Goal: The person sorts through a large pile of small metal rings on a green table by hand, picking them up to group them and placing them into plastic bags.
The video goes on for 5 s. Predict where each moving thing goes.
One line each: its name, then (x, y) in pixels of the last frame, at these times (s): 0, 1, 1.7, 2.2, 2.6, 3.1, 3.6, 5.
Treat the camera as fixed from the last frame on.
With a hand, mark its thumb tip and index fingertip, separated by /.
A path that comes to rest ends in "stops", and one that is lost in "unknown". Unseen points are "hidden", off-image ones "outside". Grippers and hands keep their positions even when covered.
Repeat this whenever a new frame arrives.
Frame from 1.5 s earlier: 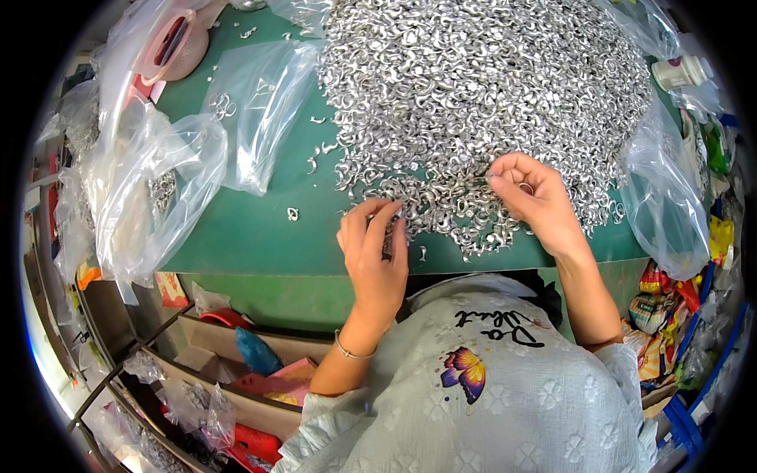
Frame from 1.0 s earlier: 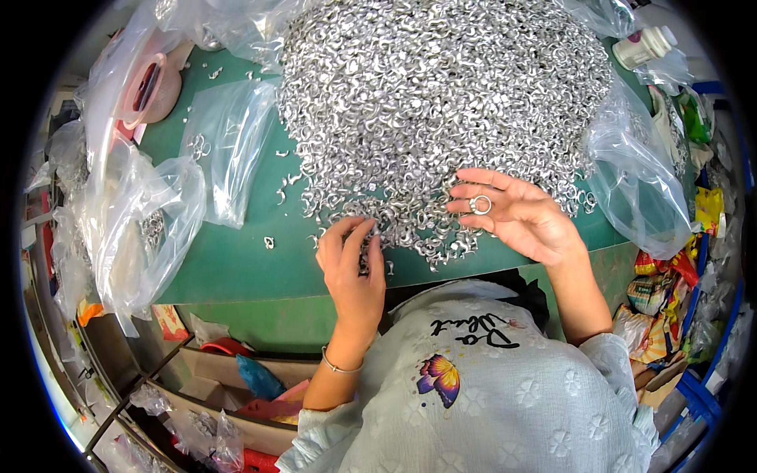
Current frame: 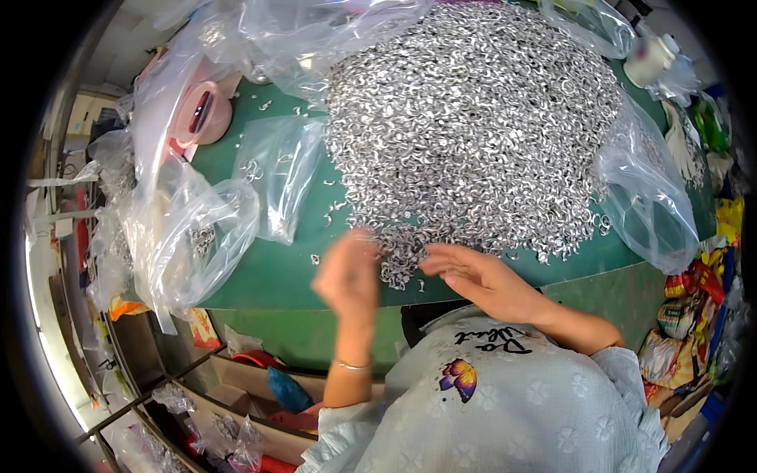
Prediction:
handful of small silver metal pieces: hidden hidden (573, 219) hidden hidden hidden (583, 197) hidden
left hand: (361, 248)/(358, 235) (435, 254)/(432, 231) (473, 239)/(475, 215) (464, 228)/(466, 220) (508, 222)/(512, 206) (505, 220)/(513, 210) (503, 205)/(504, 194) (460, 131)/(456, 119)
right hand: (447, 279)/(429, 250) (472, 243)/(471, 232) (583, 211)/(566, 203) (562, 218)/(567, 211) (575, 224)/(578, 215) (555, 206)/(562, 198) (580, 202)/(574, 198) (506, 128)/(505, 107)

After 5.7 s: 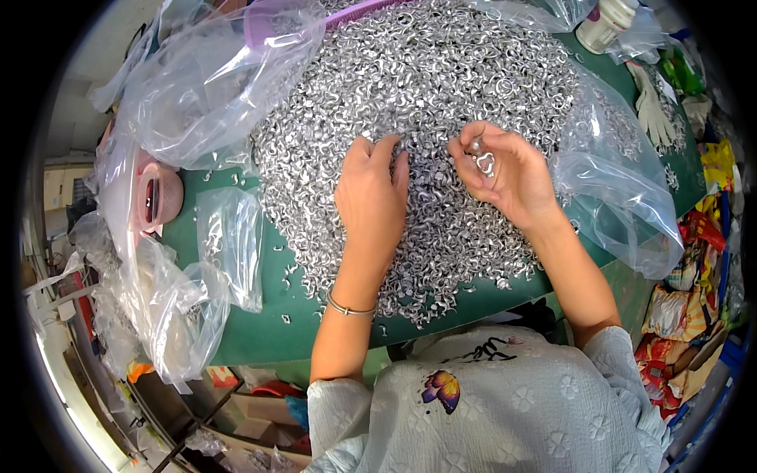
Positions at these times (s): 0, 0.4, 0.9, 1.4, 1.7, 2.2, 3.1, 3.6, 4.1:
handful of small silver metal pieces: (485, 163) (519, 193) (521, 198) (523, 203) (524, 206) (523, 198) (499, 167) (490, 179) (479, 194)
handful of small silver metal pieces: hidden hidden hidden hidden hidden hidden hidden (391, 215) (379, 250)
left hand: (403, 156)/(392, 140) (368, 147)/(375, 138) (391, 231)/(403, 226) (435, 223)/(424, 213) (426, 223)/(415, 218) (428, 222)/(424, 211) (408, 210)/(397, 205) (392, 222)/(392, 223) (367, 225)/(385, 216)
right hand: (482, 130)/(464, 138) (506, 157)/(483, 161) (470, 220)/(469, 212) (486, 222)/(481, 213) (498, 211)/(496, 204) (507, 173)/(494, 168) (475, 160)/(482, 164) (430, 195)/(423, 182) (474, 165)/(463, 169)

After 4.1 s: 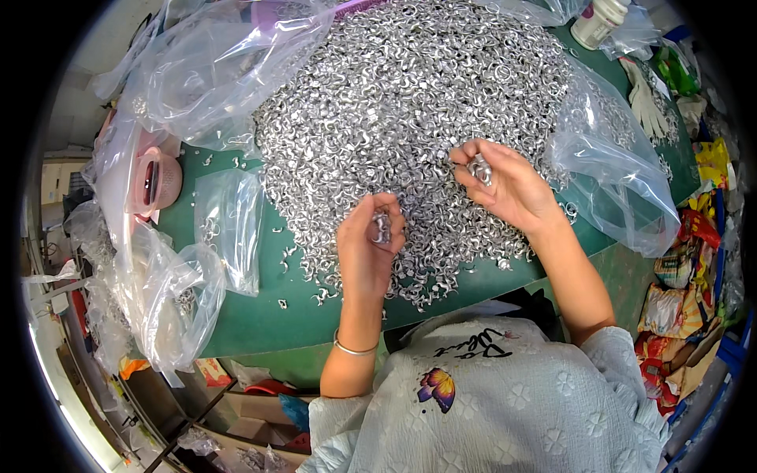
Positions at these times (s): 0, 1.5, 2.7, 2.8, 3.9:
handful of small silver metal pieces: (480, 171) (495, 200) (501, 193) (502, 192) (511, 223)
handful of small silver metal pieces: (381, 228) hidden hidden hidden (395, 249)
left hand: (369, 202)/(387, 194) (421, 212)/(421, 203) (418, 221)/(415, 210) (418, 221)/(415, 209) (395, 230)/(404, 224)
right hand: (475, 143)/(464, 147) (461, 193)/(464, 190) (481, 183)/(467, 191) (482, 183)/(469, 190) (505, 185)/(486, 206)

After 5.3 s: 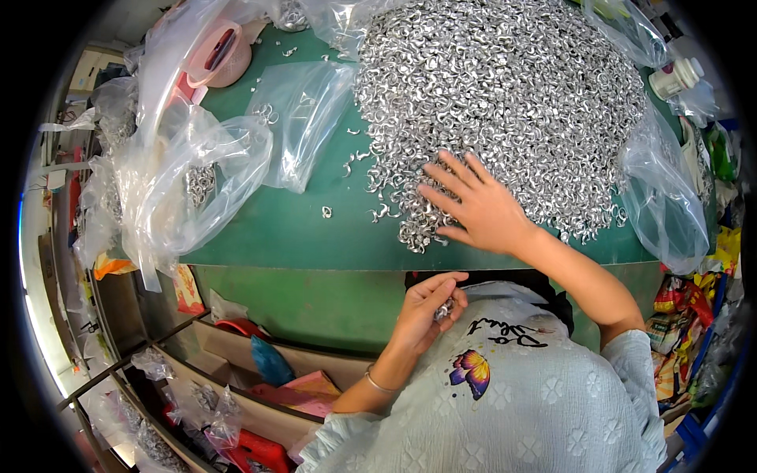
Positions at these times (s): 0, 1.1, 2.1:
handful of small silver metal pieces: (442, 311) (408, 282) (384, 237)
left hand: (448, 279)/(464, 276) (408, 244)/(420, 243) (404, 220)/(402, 218)
right hand: (440, 233)/(422, 188) (437, 231)/(442, 219) (446, 176)/(445, 163)

